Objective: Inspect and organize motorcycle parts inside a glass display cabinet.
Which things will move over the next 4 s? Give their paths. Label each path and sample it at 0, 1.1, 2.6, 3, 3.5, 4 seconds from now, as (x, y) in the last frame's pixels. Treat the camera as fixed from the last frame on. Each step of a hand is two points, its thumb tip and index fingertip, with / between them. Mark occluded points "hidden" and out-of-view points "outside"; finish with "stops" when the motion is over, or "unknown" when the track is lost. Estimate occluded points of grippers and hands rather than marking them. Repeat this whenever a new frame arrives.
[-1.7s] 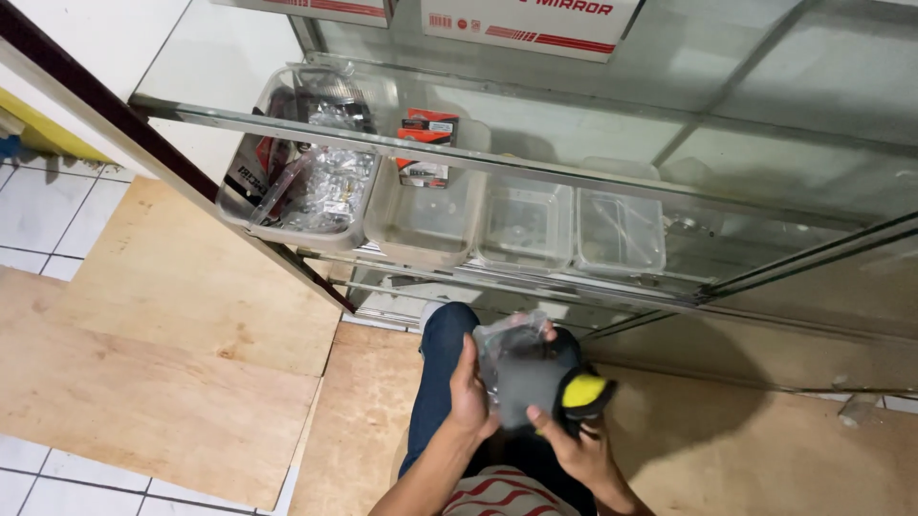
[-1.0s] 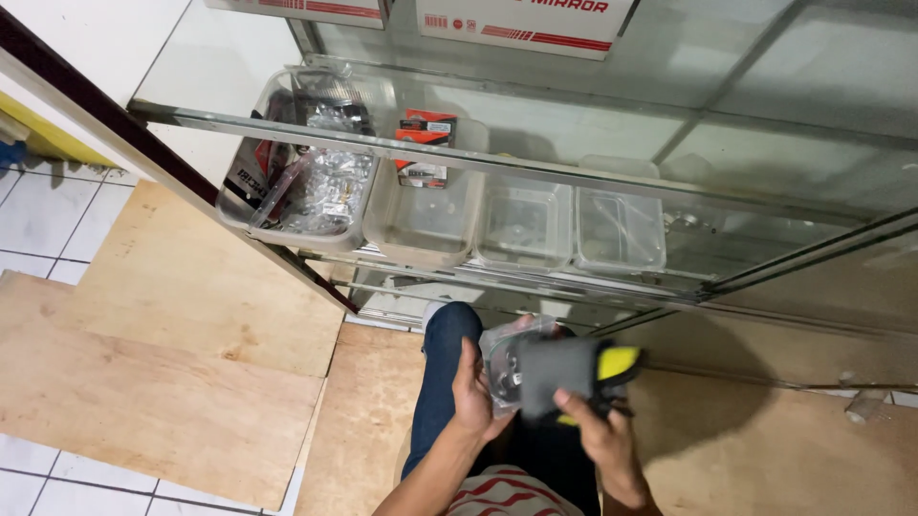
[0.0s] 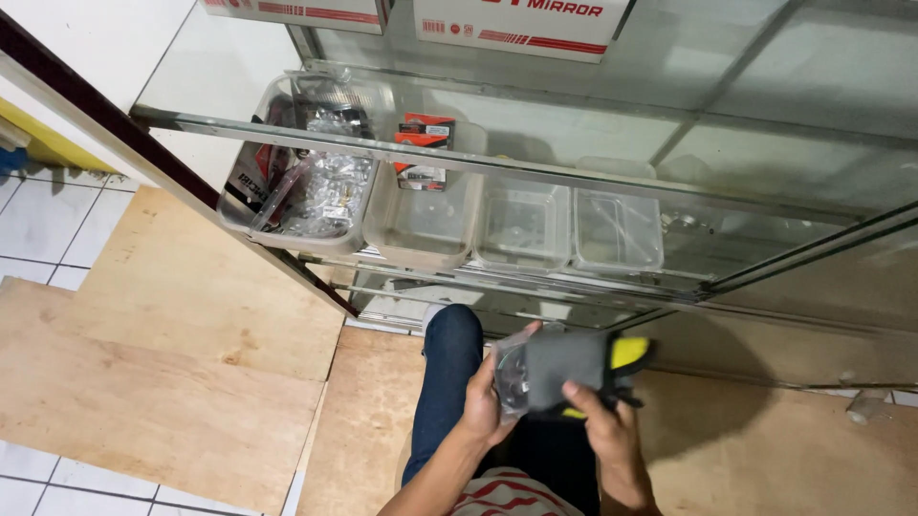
clear plastic bag with coiled black cable: (518, 370) (524, 372) (505, 363) (494, 356) (495, 354) (507, 356)
grey and yellow cloth: (582, 371) (594, 364) (593, 379) (575, 401) (568, 405) (550, 413)
left hand: (496, 348)/(536, 328) (489, 347)/(536, 331) (466, 350)/(534, 321) (451, 344)/(514, 310) (444, 342)/(515, 310) (456, 326)/(520, 307)
right hand: (563, 394)/(562, 377) (584, 380)/(582, 369) (580, 398)/(571, 388) (569, 421)/(572, 412) (559, 432)/(560, 411) (556, 425)/(551, 404)

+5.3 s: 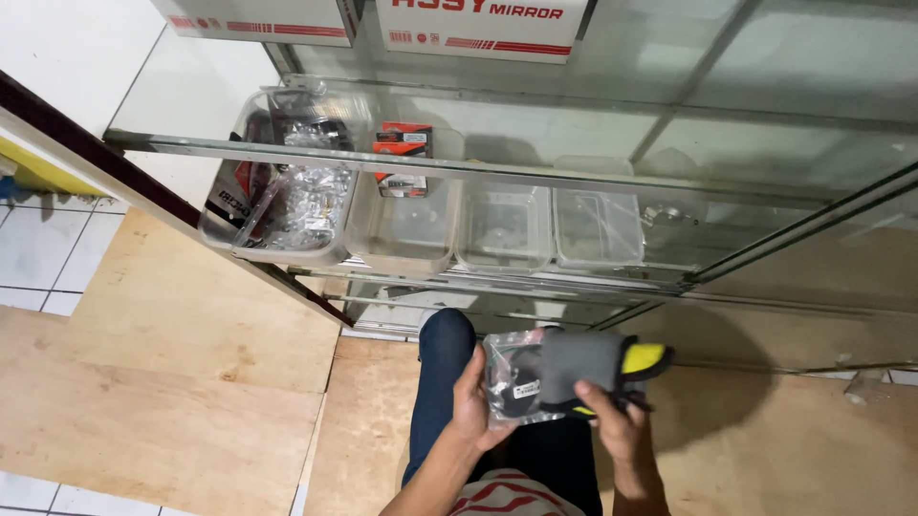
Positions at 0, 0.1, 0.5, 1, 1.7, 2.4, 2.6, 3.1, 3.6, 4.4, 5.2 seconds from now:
clear plastic bag with coiled black cable: (521, 377) (516, 372) (523, 375) (529, 375) (542, 355) (587, 371) (602, 363) (578, 354) (573, 350) (564, 362) (560, 353)
grey and yellow cloth: (598, 370) (566, 391) (604, 375) (617, 388) (570, 422) (652, 417) (608, 431) (604, 419) (603, 415) (636, 397) (602, 401)
left hand: (477, 344)/(535, 333) (480, 341)/(540, 331) (480, 345)/(539, 336) (486, 346)/(537, 338) (503, 328)/(561, 326) (550, 339)/(588, 346) (565, 329)/(622, 339) (545, 328)/(601, 327) (537, 326)/(593, 325) (527, 343)/(574, 343) (527, 329)/(578, 322)
right hand: (588, 386)/(589, 376) (562, 402)/(561, 397) (589, 388)/(591, 389) (595, 402)/(608, 385) (579, 439)/(578, 416) (629, 426)/(642, 408) (607, 434)/(666, 413) (595, 429)/(606, 415) (597, 428)/(608, 406) (609, 411)/(618, 394) (593, 412)/(603, 393)

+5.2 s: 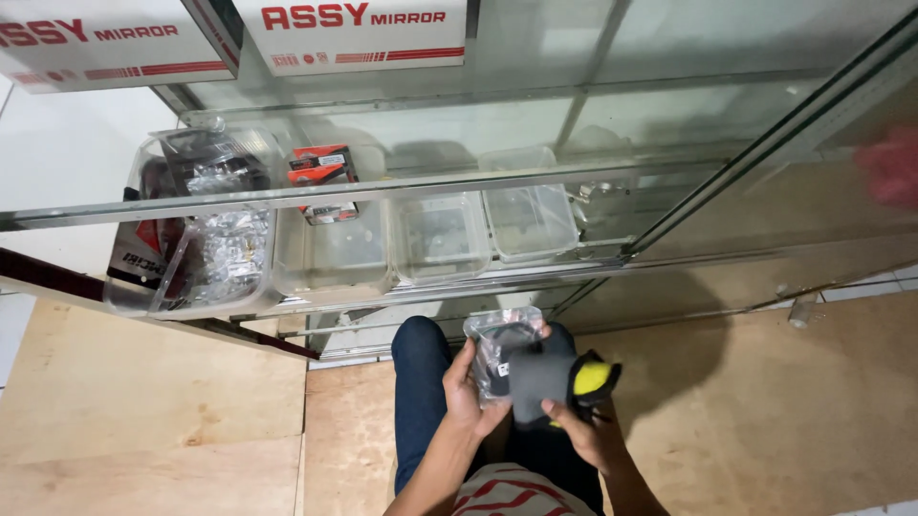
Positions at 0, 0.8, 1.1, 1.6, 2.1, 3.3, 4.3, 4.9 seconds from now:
clear plastic bag with coiled black cable: (505, 353) (504, 359) (503, 357) (505, 356) (504, 358) (501, 352) (503, 360) (484, 351)
grey and yellow cloth: (561, 387) (571, 373) (590, 368) (584, 360) (578, 362) (575, 360) (560, 353) (591, 343)
left hand: (468, 336)/(517, 319) (466, 343)/(514, 329) (464, 345)/(513, 333) (465, 342)/(510, 330) (464, 343)/(510, 329) (454, 334)/(512, 319) (468, 340)/(512, 334) (476, 358)/(501, 320)
right hand: (553, 400)/(561, 378) (563, 386)/(570, 362) (569, 389)/(581, 366) (571, 375)/(575, 369) (568, 375)/(589, 358) (554, 382)/(559, 375) (545, 375)/(544, 365) (560, 365)/(567, 354)

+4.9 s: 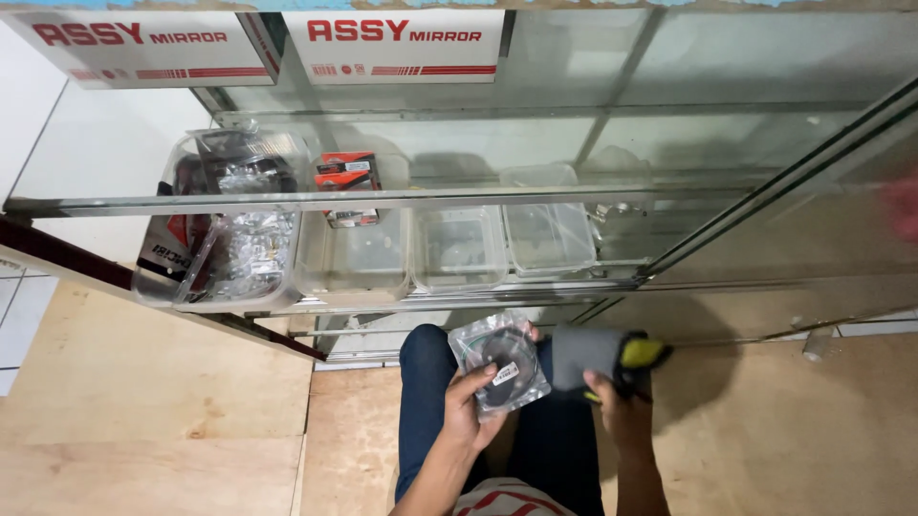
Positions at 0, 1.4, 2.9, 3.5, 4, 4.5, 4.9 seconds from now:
clear plastic bag with coiled black cable: (499, 363) (494, 356) (528, 364) (497, 347) (495, 343) (504, 349) (509, 351)
grey and yellow cloth: (604, 360) (600, 374) (572, 385) (556, 419) (533, 405) (536, 408) (541, 396)
left hand: (492, 369)/(517, 332) (479, 354)/(507, 320) (516, 390)/(525, 358) (464, 345)/(499, 329) (445, 337)/(494, 294) (456, 337)/(502, 300) (465, 342)/(513, 310)
right hand: (572, 381)/(579, 370) (583, 384)/(596, 369) (585, 407)/(570, 357) (553, 438)/(553, 400) (545, 429)/(549, 403) (532, 427)/(541, 406) (533, 408)/(542, 392)

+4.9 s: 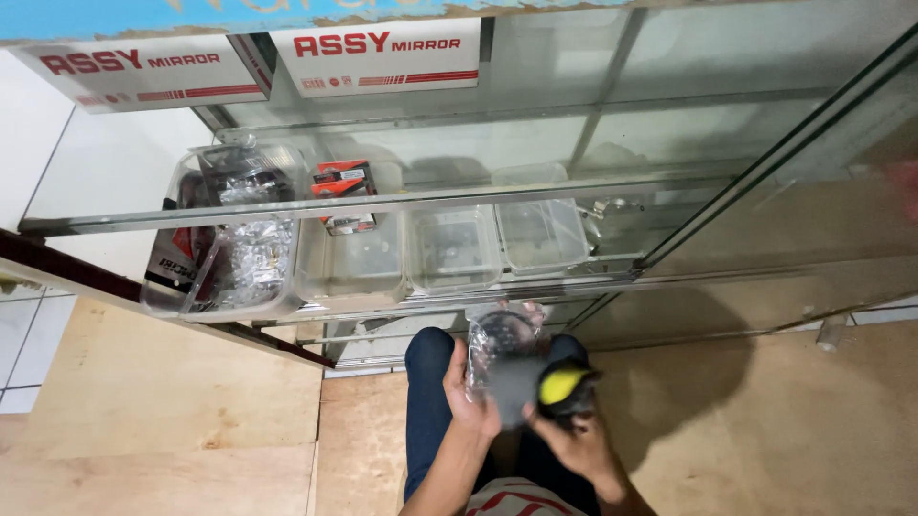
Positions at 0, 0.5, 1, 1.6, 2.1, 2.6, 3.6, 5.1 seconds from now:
grey and yellow cloth: (539, 391) (522, 403) (541, 388) (568, 382) (565, 383) (565, 388) (557, 391) (561, 382)
left hand: (458, 339)/(505, 307) (461, 343)/(509, 330) (462, 342)/(502, 318) (452, 344)/(496, 314) (454, 347)/(497, 317) (453, 347)/(499, 318) (455, 346)/(503, 318) (462, 351)/(509, 325)
right hand: (532, 404)/(540, 388) (526, 423)/(533, 399) (543, 408)/(551, 360) (558, 402)/(568, 386) (556, 405)/(569, 385) (558, 409)/(569, 388) (558, 413)/(568, 392) (559, 405)/(565, 393)

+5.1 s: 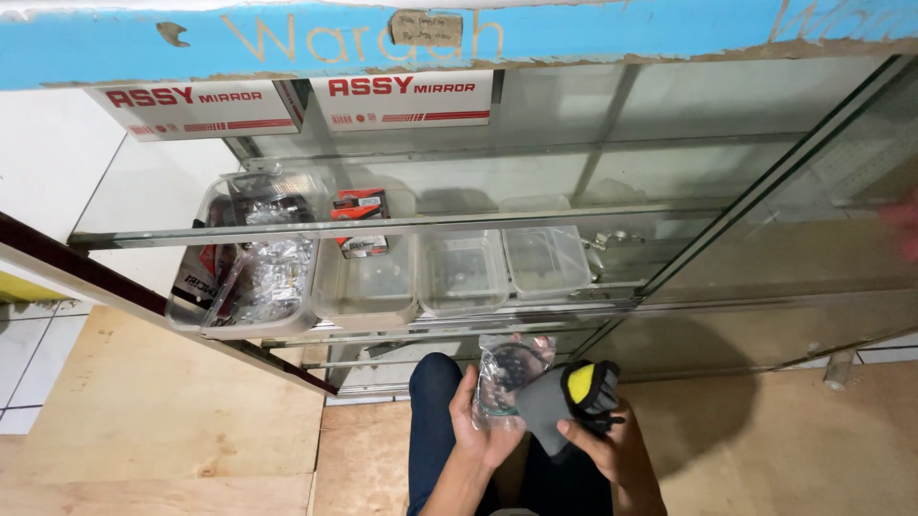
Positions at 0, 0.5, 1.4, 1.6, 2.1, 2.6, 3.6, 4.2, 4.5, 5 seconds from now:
grey and yellow cloth: (565, 403) (572, 395) (575, 392) (570, 396) (555, 405) (553, 407) (587, 389) (581, 387) (576, 396) (574, 392)
right hand: (563, 426)/(569, 413) (570, 418)/(579, 407) (571, 414)/(578, 410) (571, 415)/(575, 408) (557, 425)/(561, 408) (550, 432)/(556, 416) (580, 404)/(587, 391) (578, 408)/(580, 399) (582, 409)/(589, 399) (569, 417)/(569, 404)

